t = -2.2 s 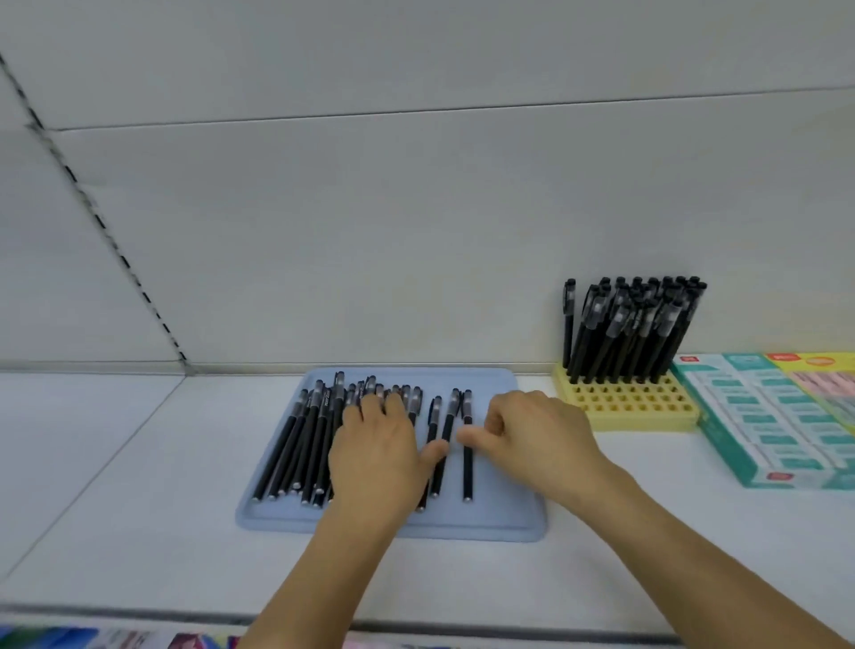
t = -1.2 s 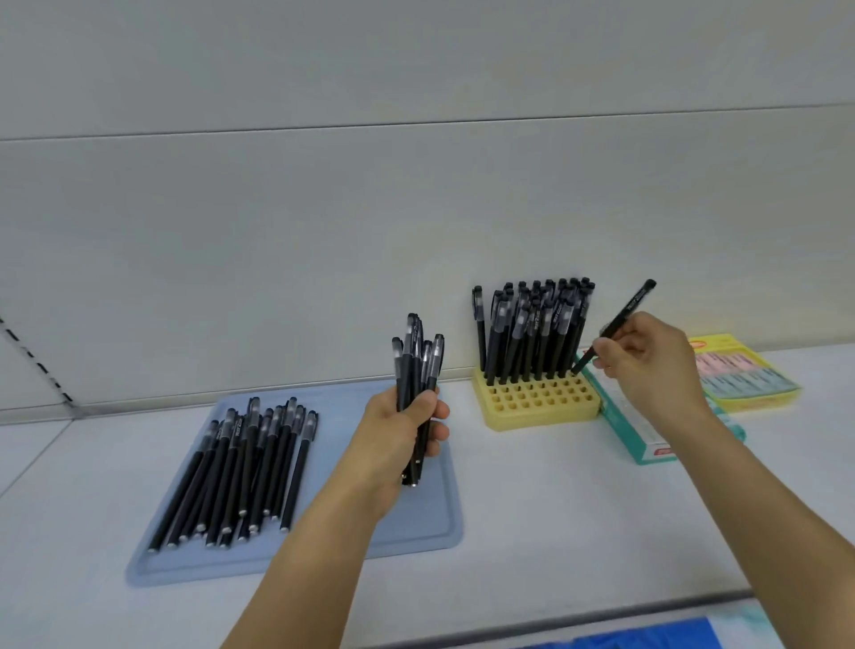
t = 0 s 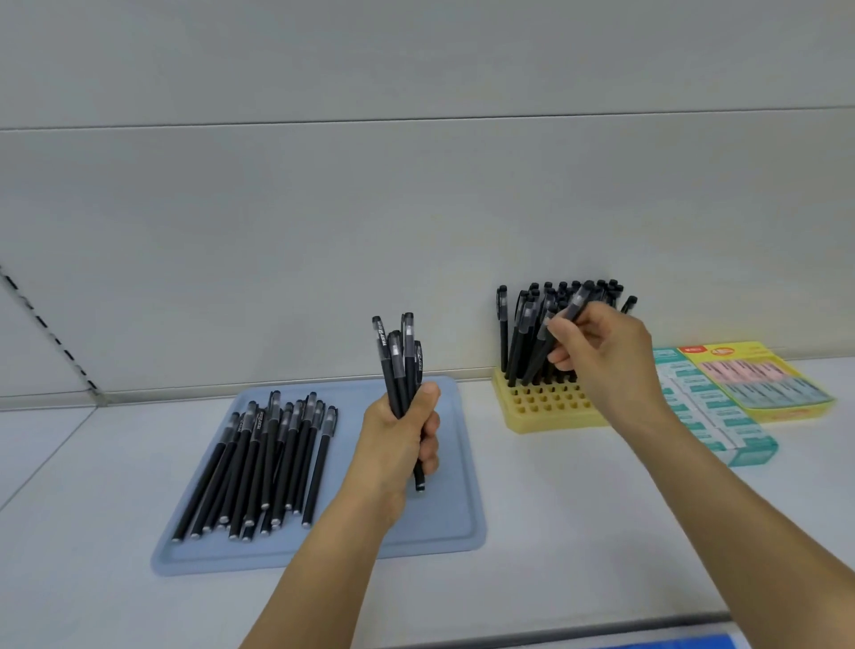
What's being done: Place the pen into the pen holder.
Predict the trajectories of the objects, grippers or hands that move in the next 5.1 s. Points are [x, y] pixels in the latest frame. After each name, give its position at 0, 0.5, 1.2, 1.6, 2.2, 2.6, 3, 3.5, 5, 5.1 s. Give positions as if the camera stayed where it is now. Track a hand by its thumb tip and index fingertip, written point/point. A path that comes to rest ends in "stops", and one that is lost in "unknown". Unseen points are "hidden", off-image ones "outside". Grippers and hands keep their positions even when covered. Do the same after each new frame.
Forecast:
bunch of black pens: [405, 395] [416, 396] [415, 392] [420, 391] [436, 389] [458, 385] [469, 382] [438, 390] [477, 378] [482, 379]
black pen: [558, 332] [525, 347] [525, 352] hidden hidden hidden hidden hidden hidden hidden
black pen: hidden hidden [558, 333] [547, 346] [537, 349] hidden hidden hidden hidden hidden
black pen: hidden hidden hidden hidden [451, 378] [477, 376] [510, 379] [574, 344] hidden hidden
left hand: [433, 382]/[437, 397] [427, 389]/[435, 400] [432, 382]/[450, 390] [435, 381]/[452, 388] [451, 379]/[469, 388] [477, 378]/[497, 388] [488, 387]/[509, 398] [456, 381]/[478, 390] [469, 391]/[494, 398] [476, 390]/[499, 400]
right hand: [555, 319]/[555, 330] [518, 343]/[526, 358] [567, 299]/[571, 326] [550, 317]/[564, 342] [530, 336]/[552, 363] [481, 355]/[480, 373] [511, 343]/[516, 362] [577, 324]/[578, 337] [570, 326]/[581, 345] [568, 328]/[579, 340]

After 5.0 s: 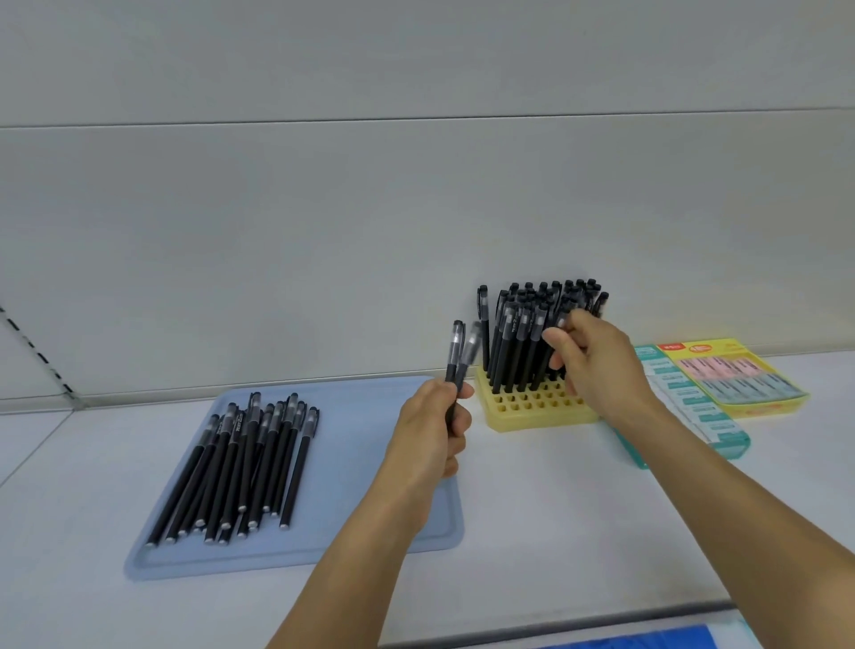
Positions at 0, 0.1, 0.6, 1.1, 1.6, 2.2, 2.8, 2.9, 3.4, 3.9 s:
black pen: hidden hidden [471, 370] [474, 374] [592, 334] [577, 339] hidden hidden hidden hidden
bunch of black pens: hidden hidden hidden hidden hidden hidden hidden hidden [298, 450] [337, 404]
black pen: hidden hidden hidden hidden hidden hidden hidden hidden [342, 462] [436, 404]
left hand: [447, 390]/[473, 397] [454, 390]/[477, 399] [470, 387]/[491, 385] [475, 386]/[494, 385] [518, 355]/[520, 328] [508, 348]/[514, 288] [375, 409]/[354, 358] [294, 432]/[263, 392] [294, 447]/[289, 429] [335, 402]/[355, 398]
right hand: [549, 325]/[560, 344] [547, 327]/[558, 339] [573, 315]/[570, 333] [554, 333]/[562, 354] [594, 312]/[590, 333] [577, 319]/[582, 337] [462, 388]/[487, 404] [383, 431]/[400, 437] [326, 447]/[337, 447] [428, 406]/[422, 402]

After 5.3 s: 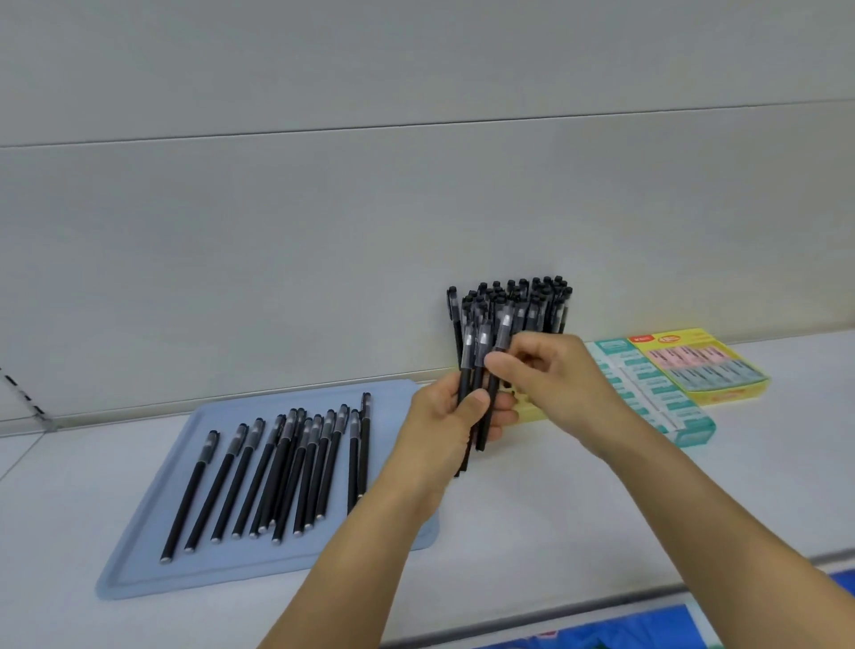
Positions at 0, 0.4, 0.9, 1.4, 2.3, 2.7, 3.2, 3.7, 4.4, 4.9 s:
bunch of black pens: [473, 391] [448, 399] [440, 399] hidden hidden hidden hidden hidden hidden hidden
black pen: [494, 375] [586, 326] [570, 338] [565, 322] stops
black pen: hidden hidden hidden [494, 344] [484, 352] [480, 356] hidden hidden hidden hidden
black pen: hidden hidden hidden [400, 379] [477, 374] [503, 352] hidden hidden hidden hidden
bunch of black pens: hidden hidden hidden hidden hidden hidden hidden [282, 465] [348, 383] [370, 386]
black pen: hidden hidden hidden hidden hidden hidden hidden [365, 444] [523, 339] [505, 354]
left hand: [478, 392]/[500, 385] [454, 390]/[473, 381] [447, 391]/[467, 383] [414, 387]/[436, 383] [472, 406]/[484, 401] [483, 444]/[474, 404] [396, 441]/[385, 395] [306, 460]/[273, 467] [354, 380]/[373, 381] [377, 381]/[398, 382]
right hand: [487, 354]/[499, 376] [582, 319]/[579, 328] [559, 336]/[589, 324] [493, 322]/[491, 332] [466, 351]/[472, 370] [499, 325]/[507, 344] [448, 374]/[468, 383] [350, 446]/[384, 439] [509, 350]/[519, 368] [494, 371]/[510, 384]

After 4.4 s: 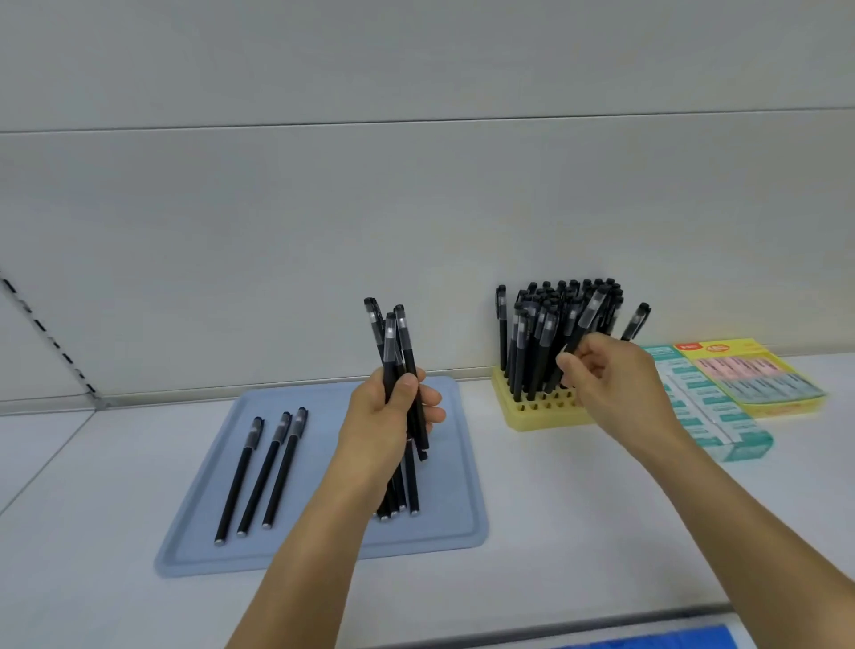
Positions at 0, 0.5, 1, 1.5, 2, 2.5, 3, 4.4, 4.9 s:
bunch of black pens: [399, 377] [421, 382] [479, 399] [455, 389] [482, 388] [487, 384] [479, 374] hidden hidden
black pen: [576, 341] [553, 356] hidden hidden hidden hidden hidden hidden hidden
black pen: hidden hidden [531, 372] [580, 348] hidden hidden hidden hidden hidden
black pen: hidden hidden hidden hidden hidden [570, 364] [588, 349] hidden hidden
black pen: hidden hidden hidden hidden hidden hidden hidden [516, 362] [620, 336]
left hand: [405, 375]/[424, 377] [429, 376]/[449, 378] [492, 396]/[512, 404] [468, 383]/[487, 389] [495, 384]/[516, 394] [507, 391]/[531, 396] [498, 385]/[519, 387] [516, 378]/[543, 380] [577, 368]/[586, 373]
right hand: [561, 352]/[571, 371] [540, 373]/[557, 386] [527, 348]/[528, 366] [578, 331]/[588, 356] [532, 352]/[534, 363] [576, 333]/[576, 341] [595, 330]/[607, 345] [580, 347]/[589, 363] [599, 334]/[599, 349]

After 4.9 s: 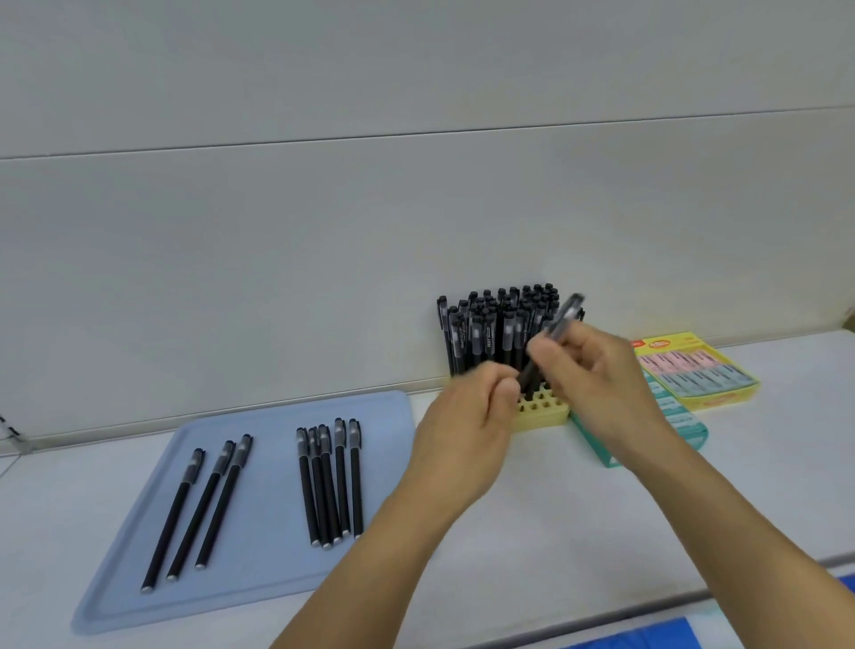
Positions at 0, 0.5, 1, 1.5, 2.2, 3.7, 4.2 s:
bunch of black pens: [325, 484] [325, 484] [325, 484] [308, 487] [309, 395] [366, 396] [427, 396]
black pen: hidden hidden hidden [351, 482] [592, 339] hidden hidden
left hand: [508, 377]/[520, 381] [480, 362]/[472, 306] [348, 449]/[303, 423] [333, 498]/[293, 483] [310, 406]/[318, 425] [382, 405]/[403, 408] [442, 410]/[466, 415]
right hand: [529, 341]/[529, 357] [553, 351]/[556, 363] [448, 401]/[473, 423] [337, 485]/[359, 467] [573, 350]/[575, 366] [474, 363]/[489, 382] [427, 392]/[441, 414]

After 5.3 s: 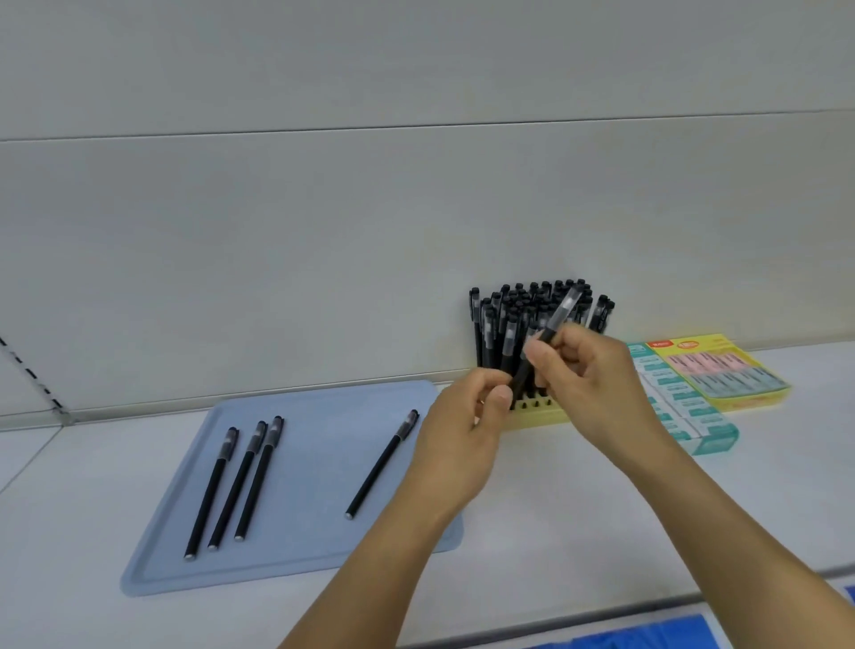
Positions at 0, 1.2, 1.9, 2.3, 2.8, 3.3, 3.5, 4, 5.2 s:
black pen: [382, 464] [495, 414] [550, 366] hidden hidden hidden hidden hidden hidden
bunch of black pens: [238, 484] [238, 484] [258, 454] [290, 428] [438, 394] [431, 412] [442, 413] hidden hidden
black pen: hidden hidden hidden hidden [539, 364] [566, 360] [564, 361] hidden hidden
black pen: hidden hidden hidden hidden hidden hidden hidden [490, 383] [640, 329]
left hand: [505, 385]/[518, 385] [472, 428]/[477, 439] [282, 462]/[245, 436] [288, 441]/[290, 447] [451, 386]/[471, 386] [435, 379]/[456, 380] [446, 381]/[470, 380] [508, 358]/[527, 344] [525, 328]/[517, 301]
right hand: [528, 343]/[532, 362] [490, 400]/[490, 415] [540, 360]/[559, 386] [564, 359]/[569, 400] [542, 338]/[535, 352] [563, 346]/[572, 368] [553, 355]/[573, 366] [600, 337]/[608, 360] [614, 336]/[612, 358]

